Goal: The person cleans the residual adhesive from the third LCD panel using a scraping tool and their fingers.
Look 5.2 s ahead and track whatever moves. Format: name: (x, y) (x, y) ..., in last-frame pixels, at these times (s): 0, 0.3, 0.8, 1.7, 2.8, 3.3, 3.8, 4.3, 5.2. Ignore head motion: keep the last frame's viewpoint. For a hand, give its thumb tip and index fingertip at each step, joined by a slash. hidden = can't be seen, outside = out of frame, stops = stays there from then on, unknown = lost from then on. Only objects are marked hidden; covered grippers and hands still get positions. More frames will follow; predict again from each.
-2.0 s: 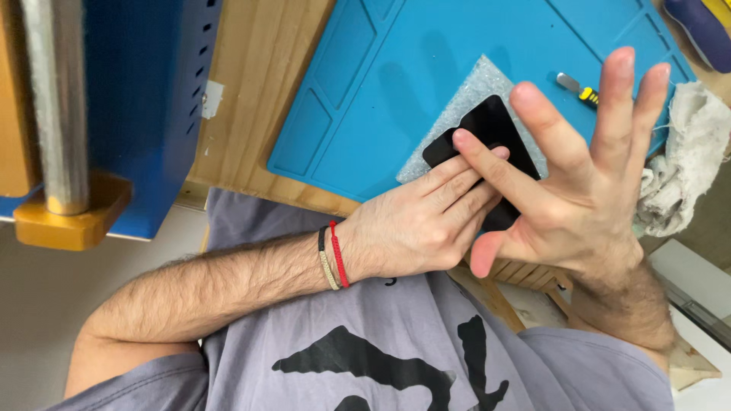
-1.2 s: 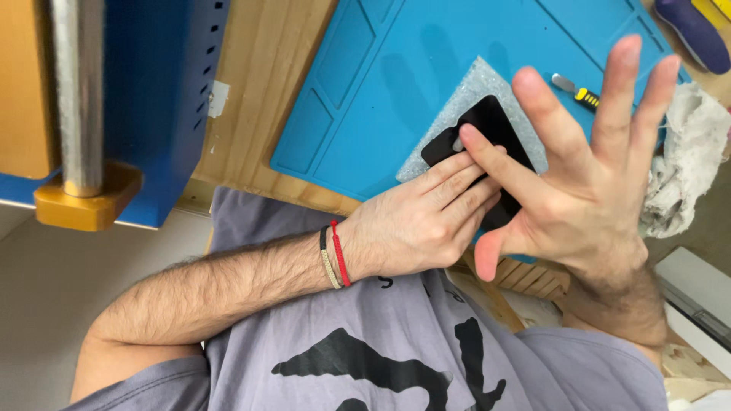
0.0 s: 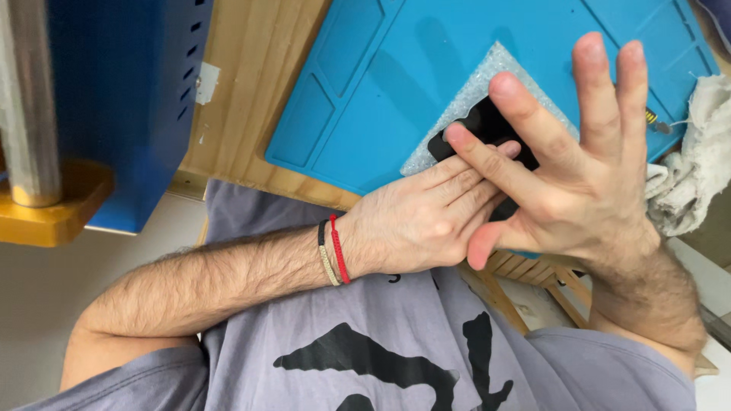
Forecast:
black LCD panel: (496, 156) (496, 158) (500, 154) (498, 153) (507, 164) (514, 157) (522, 165) (493, 151) (469, 145)
bubble wrap sheet: (480, 100) (480, 100) (480, 100) (480, 100) (480, 100) (491, 133) (488, 146) (474, 106) (474, 106)
small grey adhesive lump: (447, 135) (449, 138) (456, 135) (469, 130) hidden hidden hidden hidden hidden
left hand: (491, 214)/(516, 180) (485, 208)/(511, 179) (488, 207)/(513, 181) (492, 208)/(511, 184) (507, 218)/(510, 203) (473, 192)/(457, 205) (515, 81)/(479, 108) (531, 195)/(525, 147) (515, 179)/(532, 140)
right hand: (472, 280)/(452, 131) (485, 295)/(452, 132) (496, 288)/(474, 120) (493, 226)/(476, 122) (596, 139)/(612, 127) (571, 149)/(569, 146) (487, 225)/(480, 219) (560, 132)/(572, 135) (516, 252)/(537, 116)

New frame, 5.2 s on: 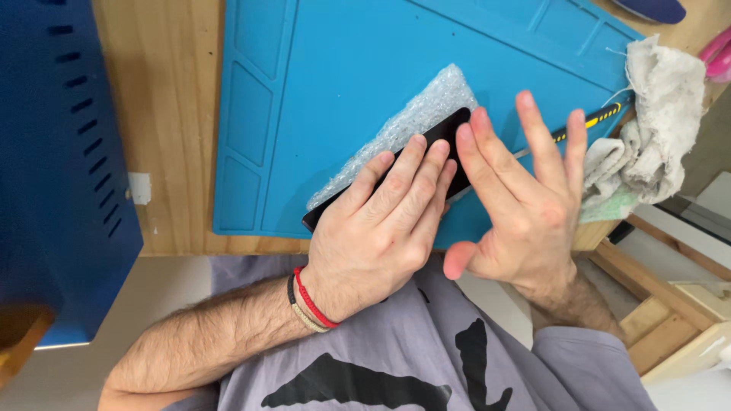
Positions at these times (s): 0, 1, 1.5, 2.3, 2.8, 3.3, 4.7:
black LCD panel: (394, 177) (397, 180) (397, 177) (406, 175) (407, 176) (435, 178) (435, 180)
left hand: (442, 200)/(453, 159) (434, 207)/(456, 165) (453, 202)/(460, 163) (452, 208)/(459, 162) (459, 200)/(464, 161) (476, 205)/(452, 174) (458, 207)/(445, 175)
right hand: (448, 275)/(457, 133) (436, 254)/(449, 90) (457, 277)/(456, 121) (448, 259)/(467, 92) (474, 284)/(471, 117) (502, 119)/(507, 108) (438, 281)/(449, 144)

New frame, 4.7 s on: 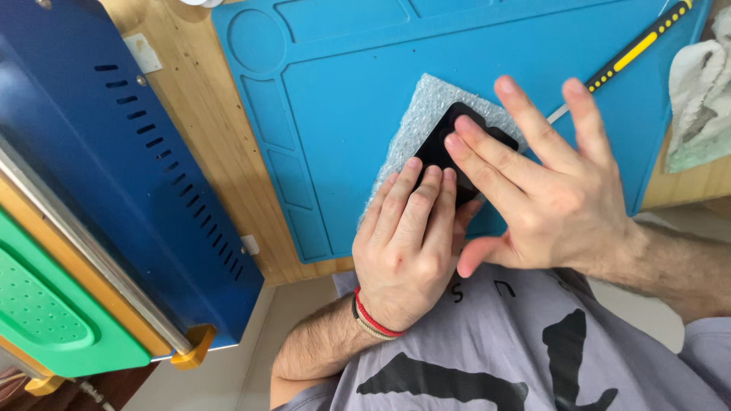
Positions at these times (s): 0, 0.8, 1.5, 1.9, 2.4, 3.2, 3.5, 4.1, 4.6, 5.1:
left hand: (476, 198)/(451, 173) (479, 198)/(457, 163) (475, 194)/(461, 155) (482, 196)/(466, 156) (482, 193)/(464, 156) (481, 196)/(463, 157) (477, 195)/(462, 157) (477, 195)/(461, 158) stops
right hand: (459, 275)/(450, 142) (480, 154)/(478, 130) (473, 273)/(479, 125) (499, 136)/(480, 145) (495, 222)/(494, 154) (536, 153)/(494, 161) (502, 139)/(465, 125) (474, 247)/(451, 114) (478, 258)/(453, 127) (478, 256)/(440, 135)

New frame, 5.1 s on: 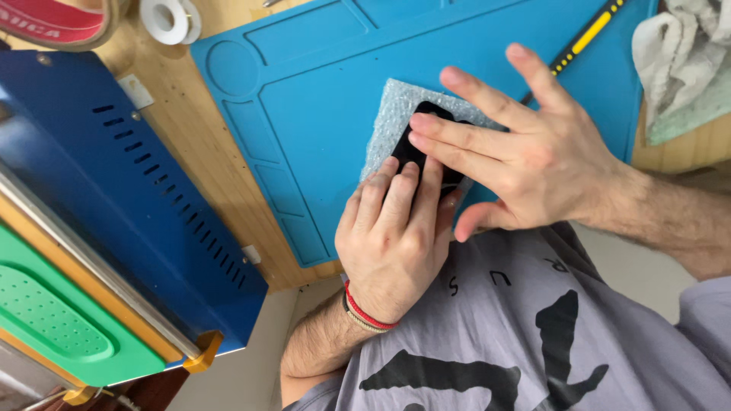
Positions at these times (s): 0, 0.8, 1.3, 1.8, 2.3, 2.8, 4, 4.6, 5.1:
black LCD panel: (418, 176) (432, 171) (430, 166) (416, 157) (438, 113) (430, 124) (427, 126) (425, 126) (420, 129)
small grey adhesive lump: hidden (590, 90) hidden hidden hidden hidden hidden (386, 199) (381, 200)
left hand: (455, 190)/(433, 157) (444, 203)/(433, 181) (450, 258)/(344, 209) (422, 250)/(336, 204) (456, 206)/(371, 172) (445, 251)/(404, 224) (442, 241)/(404, 221) (431, 253)/(407, 222) (428, 259)/(402, 221)
right hand: (457, 243)/(415, 133) (586, 87)/(606, 74) (515, 113)/(529, 114) (534, 114)/(547, 111) (578, 114)/(592, 108) (433, 210)/(409, 210) (433, 189)/(387, 194) (405, 241)/(381, 204) (402, 280)/(374, 202)

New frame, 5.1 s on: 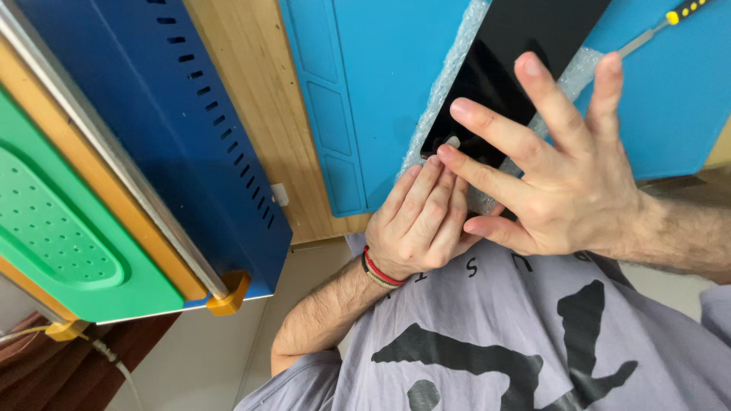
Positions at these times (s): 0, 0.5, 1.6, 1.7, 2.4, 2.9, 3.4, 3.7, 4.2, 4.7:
black LCD panel: (512, 63) (519, 59) (515, 58) (522, 53) (522, 52) (526, 55) stops
small grey adhesive lump: (452, 143) hidden hidden hidden (469, 100) (466, 104) hidden hidden hidden (454, 115)
left hand: (490, 218)/(464, 173) (503, 202)/(469, 170) (498, 205)/(479, 164) (501, 201)/(481, 164) (502, 195)/(479, 166) (504, 206)/(483, 167) (491, 212)/(482, 165) (476, 222)/(482, 172) (468, 203)/(481, 172) (500, 203)/(480, 174)
right hand: (467, 235)/(437, 147) (508, 107)/(496, 118) (500, 256)/(456, 141) (508, 260)/(470, 140) (493, 142)/(470, 106) (468, 184)/(469, 109) (440, 211)/(461, 96) (410, 252)/(466, 96) (427, 264)/(457, 91) (471, 277)/(491, 155)

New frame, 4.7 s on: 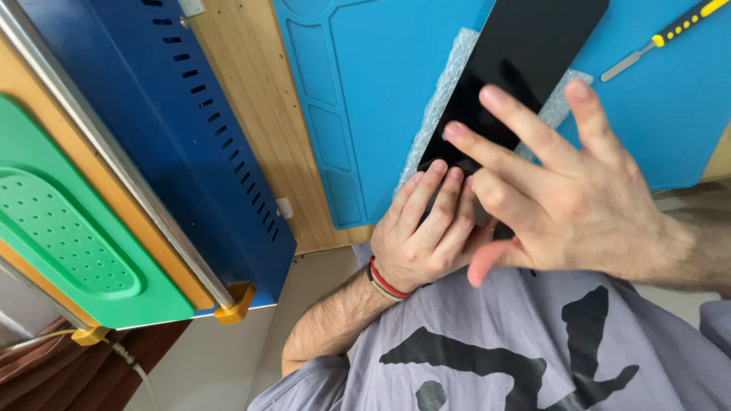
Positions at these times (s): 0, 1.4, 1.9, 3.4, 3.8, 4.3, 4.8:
small grey adhesive lump: (447, 136) hidden (440, 141) (444, 103) (457, 108) hidden hidden
left hand: (494, 217)/(473, 189) (462, 215)/(473, 188) (472, 227)/(472, 189) (495, 210)/(473, 181) (493, 221)/(476, 180) (502, 209)/(478, 178) (498, 207)/(476, 176)
right hand: (463, 289)/(483, 173) (424, 314)/(451, 172) (421, 330)/(463, 190) (497, 292)/(505, 82) (470, 226)/(471, 88) (464, 120)/(457, 119) (465, 125)/(444, 113)

